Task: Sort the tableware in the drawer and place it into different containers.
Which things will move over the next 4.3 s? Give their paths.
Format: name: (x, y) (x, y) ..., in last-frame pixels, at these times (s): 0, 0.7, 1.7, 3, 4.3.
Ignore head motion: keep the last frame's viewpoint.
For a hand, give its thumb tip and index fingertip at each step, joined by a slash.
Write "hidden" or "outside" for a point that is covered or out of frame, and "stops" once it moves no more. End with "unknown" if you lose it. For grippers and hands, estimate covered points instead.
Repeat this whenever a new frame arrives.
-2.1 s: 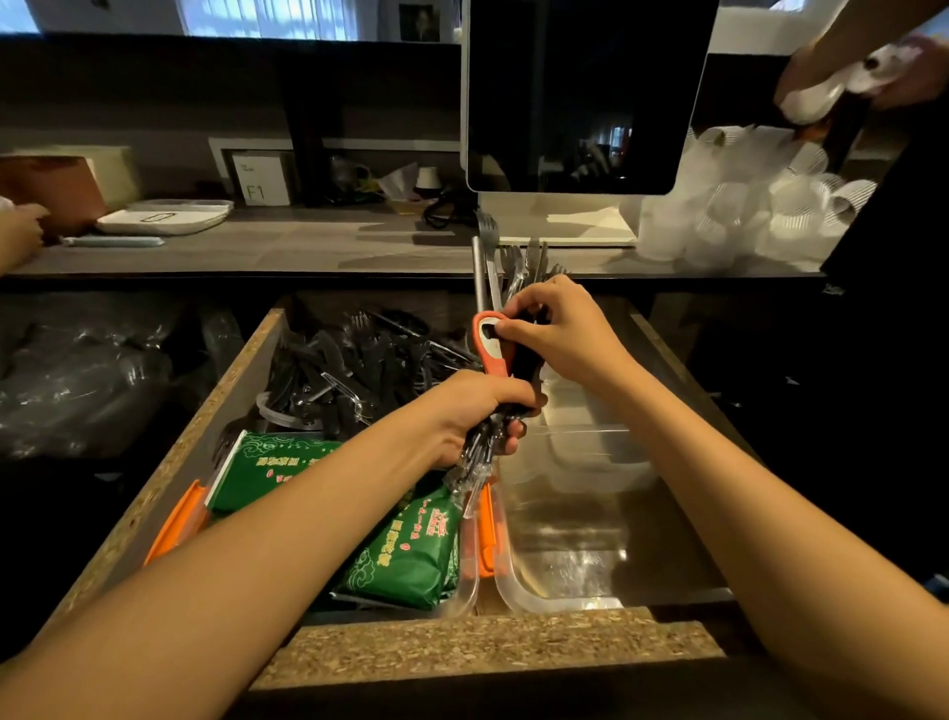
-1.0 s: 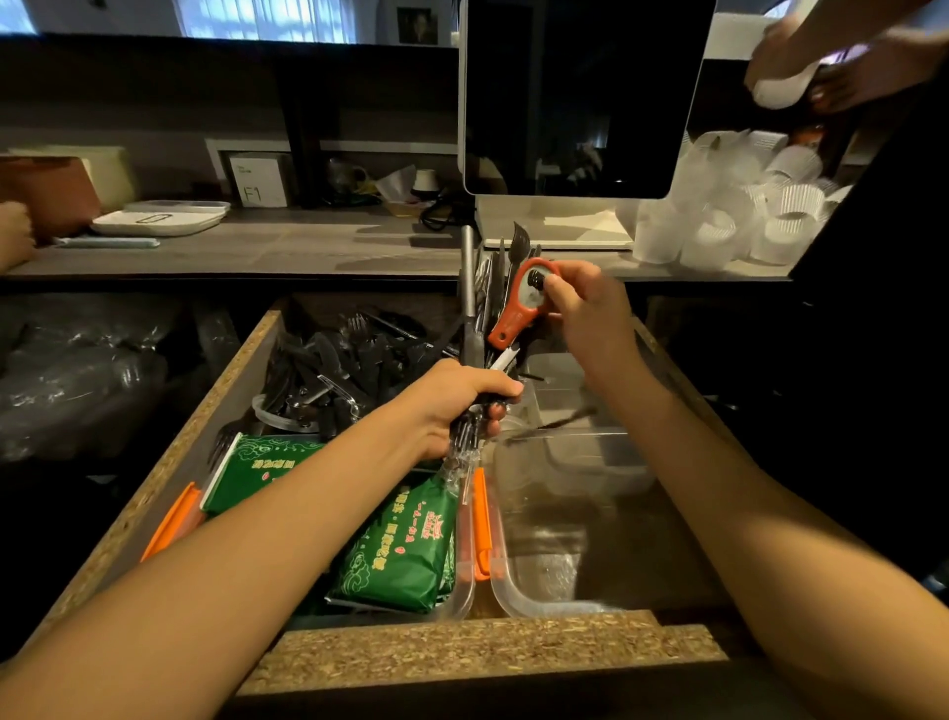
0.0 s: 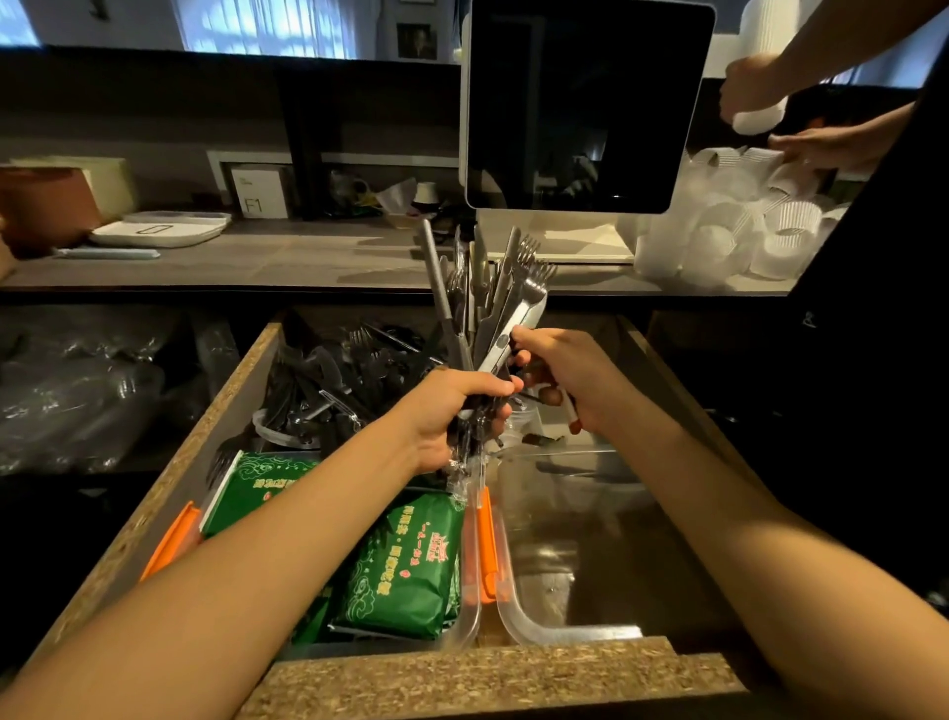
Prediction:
bundle of mixed cutlery and straws: (474, 356) (487, 383) (460, 377) (483, 374) (479, 370)
bunch of black plastic forks: (516, 319) (545, 358) (609, 399) hidden (576, 424)
left hand: (514, 390)/(524, 388) (528, 393)/(548, 402) (497, 367)/(505, 377) (519, 388)/(535, 390) (520, 378)/(542, 376)
right hand: (511, 329)/(507, 353) (522, 339)/(517, 355) (591, 364)/(596, 376) (516, 341)/(511, 349) (531, 326)/(521, 339)

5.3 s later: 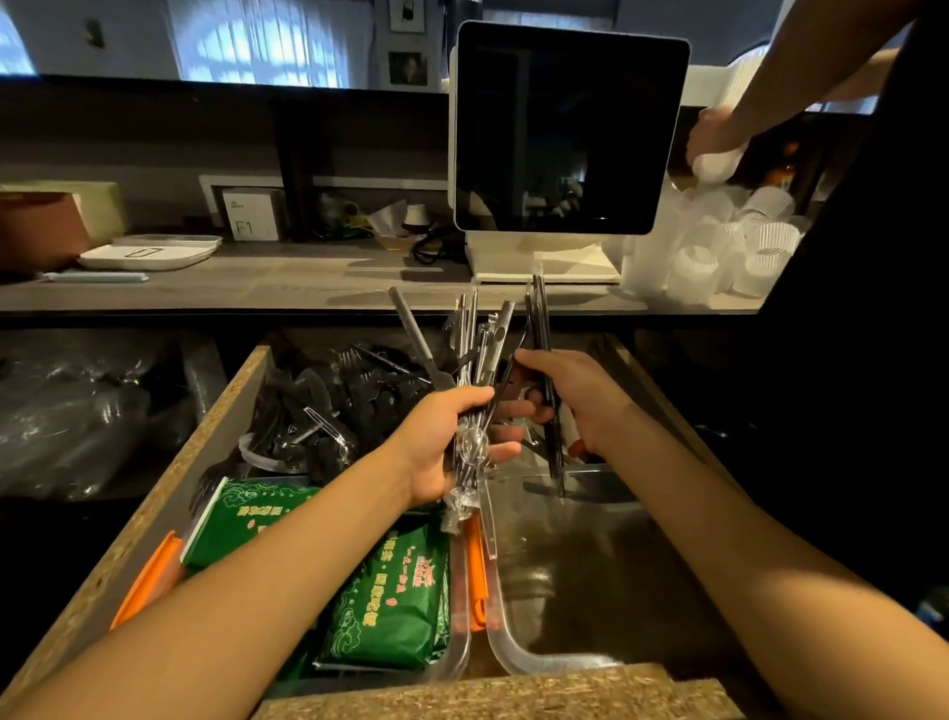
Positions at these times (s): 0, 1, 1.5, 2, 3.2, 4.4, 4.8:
bundle of mixed cutlery and straws: (470, 401) (421, 387) (431, 381) (446, 391) (440, 394) (410, 379) (437, 388)
bunch of wrapped black straws: (546, 383) (616, 508) (585, 606) stops
left hand: (494, 392)/(524, 402) (445, 377)/(456, 373) (462, 373)/(474, 371) (468, 382)/(483, 385) (462, 386)/(480, 393) (432, 356)/(444, 368) (462, 371)/(473, 383)
right hand: (516, 354)/(509, 370) (560, 490)/(583, 500) (561, 391)/(557, 416) (592, 398)/(585, 383) (572, 401)/(562, 411) (491, 387)/(490, 399) (499, 376)/(500, 398)

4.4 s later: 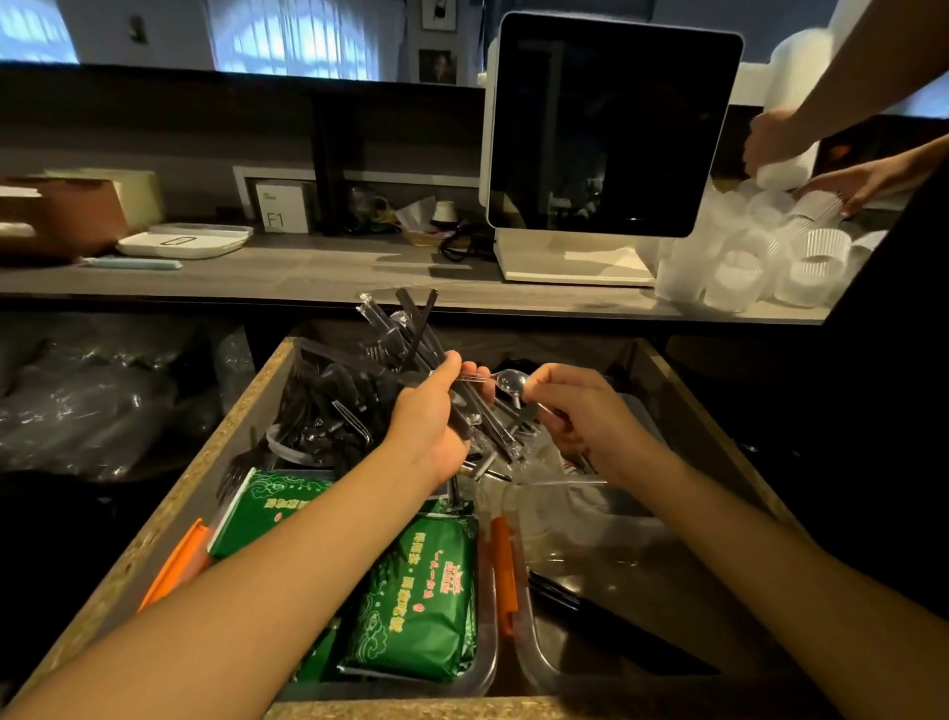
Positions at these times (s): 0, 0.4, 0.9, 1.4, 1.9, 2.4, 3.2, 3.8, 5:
bundle of mixed cutlery and straws: (442, 379) (468, 388) (483, 409) (513, 422) (516, 415) (518, 414) (514, 402) (512, 395) (544, 405)
bunch of wrapped black straws: hidden hidden hidden (529, 440) (538, 424) (564, 402) (598, 380) (620, 402) (625, 414)
left hand: (465, 356)/(478, 368) (495, 373)/(505, 385) (495, 360)/(520, 391) (552, 412)/(560, 423) (551, 421)/(557, 425) (560, 425)/(577, 441) (557, 426)/(546, 446) (541, 402)/(558, 428) (599, 463)/(581, 450)
right hand: (525, 390)/(525, 403) (534, 379)/(534, 402) (604, 371)/(607, 410) (564, 358)/(549, 365) (591, 338)/(578, 342) (580, 351)/(574, 346) (621, 324)/(595, 334) (629, 321)/(639, 353) (661, 341)/(632, 357)

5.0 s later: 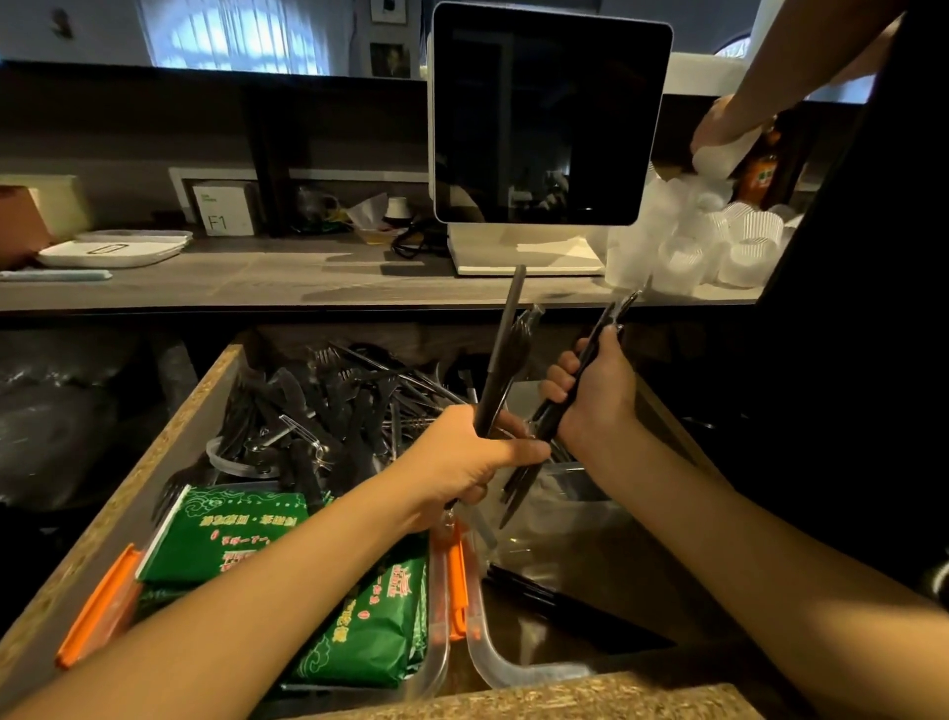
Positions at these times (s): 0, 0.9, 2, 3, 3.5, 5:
bundle of mixed cutlery and straws: (489, 398) (397, 377) (464, 397) (473, 398) (460, 381) hidden
bunch of wrapped black straws: (568, 401) (577, 413) (574, 594) stops
black plastic knife: hidden hidden (496, 372) (519, 391) (589, 384) hidden
dark knife and fork bunch: hidden hidden hidden (477, 373) (464, 356) (616, 343)
single wrapped black straw: hidden hidden hidden hidden (482, 388) (451, 390)
left hand: (544, 451)/(528, 440) (434, 381)/(439, 386) (494, 413)/(516, 418) (493, 415)/(511, 413) (474, 409)/(483, 402) (449, 385)/(482, 402)
right hand: (603, 327)/(575, 345) (526, 341)/(541, 377) (486, 339)/(472, 368) (502, 360)/(494, 384) (566, 319)/(542, 324) (609, 314)/(612, 303)

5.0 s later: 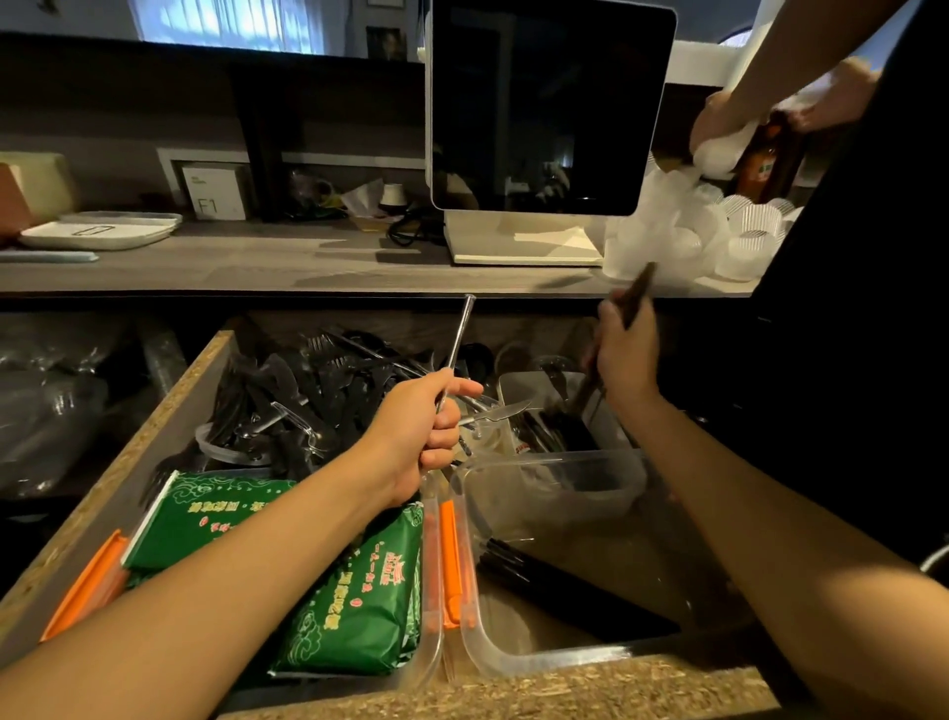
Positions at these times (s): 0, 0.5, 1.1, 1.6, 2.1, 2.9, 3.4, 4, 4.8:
single wrapped black straw: (448, 379) (485, 388) (605, 540) hidden hidden hidden hidden hidden hidden
black plastic utensil: hidden hidden hidden hidden hidden (441, 429) (475, 360) hidden hidden
handful of black plastic cutlery: hidden hidden hidden hidden hidden (363, 395) (363, 395) (319, 390) (333, 369)
left hand: (446, 373)/(479, 391) (484, 392)/(510, 399) (439, 361)/(467, 385) (461, 370)/(467, 390) (469, 397)/(474, 420) (377, 367)/(355, 387) (362, 361)/(355, 363) (216, 326)/(259, 344) (249, 321)/(283, 336)
right hand: (608, 305)/(611, 294) (523, 320)/(499, 329) (539, 502)/(522, 523) (555, 359)/(550, 370) (556, 409)/(549, 409) (451, 445)/(442, 416) (478, 364)/(470, 370) (332, 362)/(382, 373) (341, 386)/(363, 387)

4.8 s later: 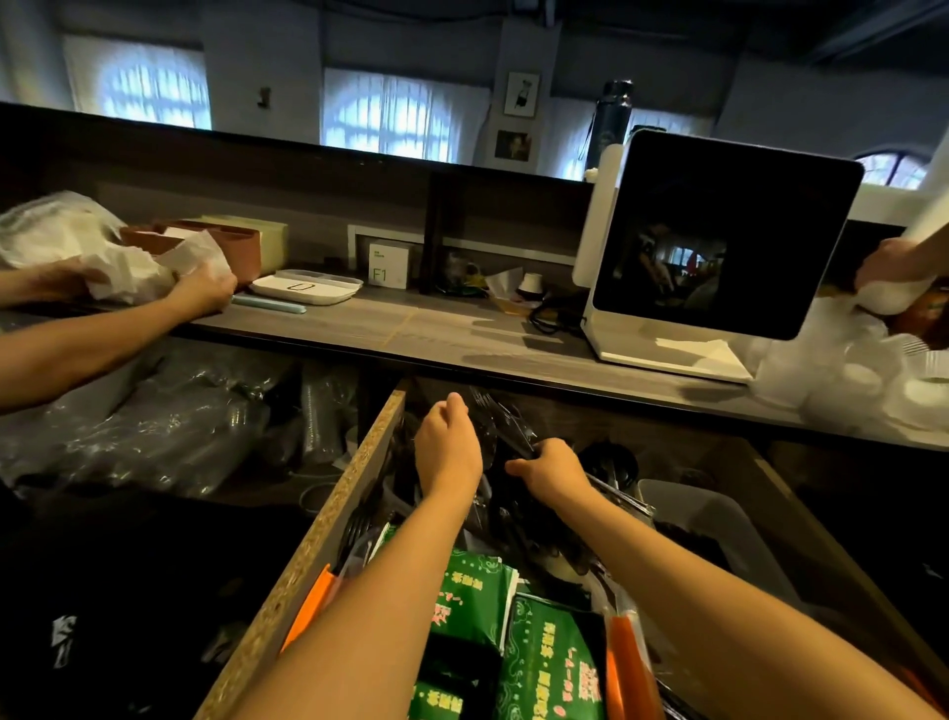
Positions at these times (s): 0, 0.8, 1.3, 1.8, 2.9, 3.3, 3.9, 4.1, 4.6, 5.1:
handful of black plastic cutlery: (512, 453) (578, 452) (579, 464) (535, 472) (518, 452) (529, 459) (539, 460) (556, 463) (555, 456) (560, 454)
left hand: (445, 394)/(464, 410) (476, 402)/(500, 446) (533, 393)/(562, 432) (542, 419)/(543, 439) (489, 390)/(501, 409) (491, 393)/(501, 412) (529, 407)/(530, 424) (568, 425)/(570, 450) (573, 427)/(580, 455) (577, 431)/(588, 447)
right hand: (503, 466)/(519, 470) (563, 441)/(561, 452) (552, 441)/(545, 457) (528, 467)/(510, 479) (664, 459)/(615, 488) (656, 466)/(634, 509) (646, 470)/(611, 477) (627, 480)/(597, 486) (621, 466)/(581, 488) (601, 475)/(614, 479)

